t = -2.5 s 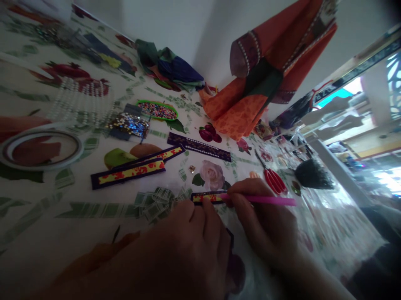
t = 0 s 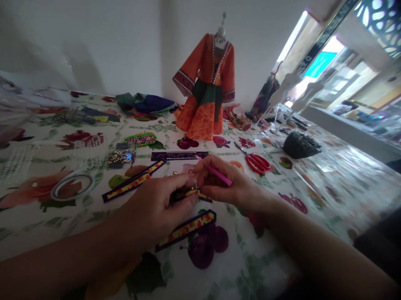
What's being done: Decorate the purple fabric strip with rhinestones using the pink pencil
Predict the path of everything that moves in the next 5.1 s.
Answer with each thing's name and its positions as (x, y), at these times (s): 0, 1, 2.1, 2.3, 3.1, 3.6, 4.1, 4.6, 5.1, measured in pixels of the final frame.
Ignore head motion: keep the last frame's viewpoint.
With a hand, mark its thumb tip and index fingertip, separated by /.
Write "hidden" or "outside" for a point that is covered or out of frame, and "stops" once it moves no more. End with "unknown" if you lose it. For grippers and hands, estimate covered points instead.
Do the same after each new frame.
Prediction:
left hand: (198, 192)/(196, 202) (195, 191)/(192, 197) (190, 189)/(190, 200) (192, 191)/(192, 202) (193, 189)/(191, 200) (194, 193)/(190, 202) (190, 192)/(190, 201) (192, 195)/(194, 202) (192, 195)/(195, 202)
right hand: (199, 193)/(197, 175) (199, 196)/(196, 177) (206, 188)/(199, 174) (200, 190)/(197, 177) (199, 189)/(198, 176) (198, 191)/(196, 176) (198, 199)/(199, 186) stops

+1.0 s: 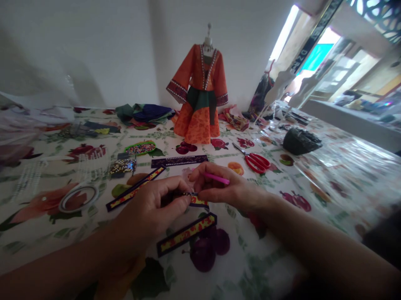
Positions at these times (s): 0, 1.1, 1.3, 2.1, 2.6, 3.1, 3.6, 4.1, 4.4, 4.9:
right hand: (197, 200)/(194, 182) (203, 192)/(196, 178) (197, 194)/(194, 181) (196, 194)/(195, 181) (195, 196)/(193, 181) (196, 203)/(196, 191) stops

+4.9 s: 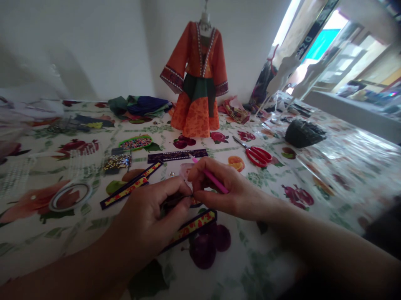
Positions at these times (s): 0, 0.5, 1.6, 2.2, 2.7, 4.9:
pink pencil: (211, 175) (211, 172) (217, 172) (218, 161) (204, 164) (191, 142)
left hand: (187, 198)/(192, 205) (189, 193)/(191, 201) (193, 216)/(192, 229) (198, 265)/(201, 283) (193, 268)/(196, 284) unknown
right hand: (194, 200)/(194, 185) (195, 193)/(197, 181) (204, 191)/(209, 178) (194, 177)/(208, 165) (181, 173)/(193, 168) (173, 167)/(188, 155)

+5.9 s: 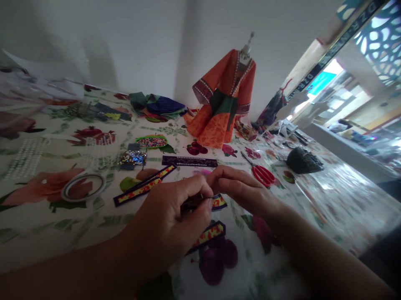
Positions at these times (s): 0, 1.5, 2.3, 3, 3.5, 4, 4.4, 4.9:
pink pencil: (207, 173) (227, 178) (231, 185) (234, 182) (219, 189) (228, 186) (221, 191) (220, 191)
left hand: (209, 200)/(209, 210) (199, 209)/(197, 208) (190, 232)/(204, 220) (182, 229)/(203, 217) (187, 229)/(208, 216) (188, 228)/(203, 225) (190, 226)/(202, 222) (188, 229)/(205, 223)
right hand: (216, 183)/(209, 188) (219, 200)/(218, 191) (222, 199)/(220, 191) (219, 198)/(222, 188) (220, 201)/(204, 193) (226, 196)/(208, 187) (222, 200)/(205, 195) (221, 203)/(202, 194)

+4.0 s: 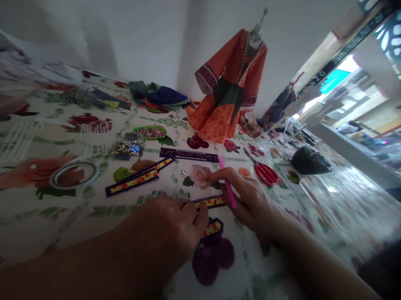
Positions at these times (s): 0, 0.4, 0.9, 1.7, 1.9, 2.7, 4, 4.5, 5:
pink pencil: (227, 182) (220, 187) (219, 187) (223, 194) (216, 193) (207, 187) (237, 176) (228, 178) (216, 192)
right hand: (225, 192)/(206, 182) (221, 197)/(203, 190) (220, 200)/(200, 189) (225, 203)/(203, 198) (219, 205)/(196, 197) (205, 200)/(190, 191) (234, 185)/(216, 179) (229, 188)/(211, 184) (219, 202)/(197, 201)

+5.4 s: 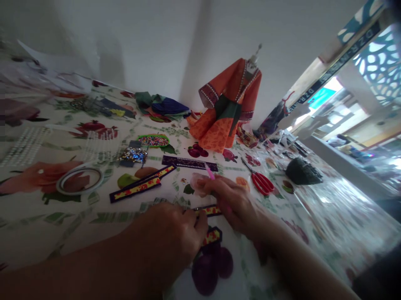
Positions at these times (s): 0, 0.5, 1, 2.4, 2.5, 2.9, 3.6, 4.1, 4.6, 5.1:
pink pencil: (218, 183) (221, 183) (221, 183) (207, 193) (206, 192) (235, 182) (243, 188) (243, 191) (259, 188) (239, 193)
left hand: (179, 233)/(198, 228) (182, 232)/(200, 223) (185, 235)/(198, 227) (185, 233)/(199, 230) (184, 234)/(199, 230) (186, 231)/(200, 225) (182, 229)/(198, 222) (189, 228)/(203, 221) (186, 232)/(199, 221) (185, 229)/(199, 220)
right hand: (220, 200)/(201, 194) (222, 193)/(207, 187) (219, 193)/(205, 188) (206, 205)/(190, 199) (206, 204)/(190, 199) (222, 182)/(207, 176) (226, 188)/(216, 192) (224, 192)/(221, 205) (242, 183)/(232, 192) (220, 194)/(220, 202)

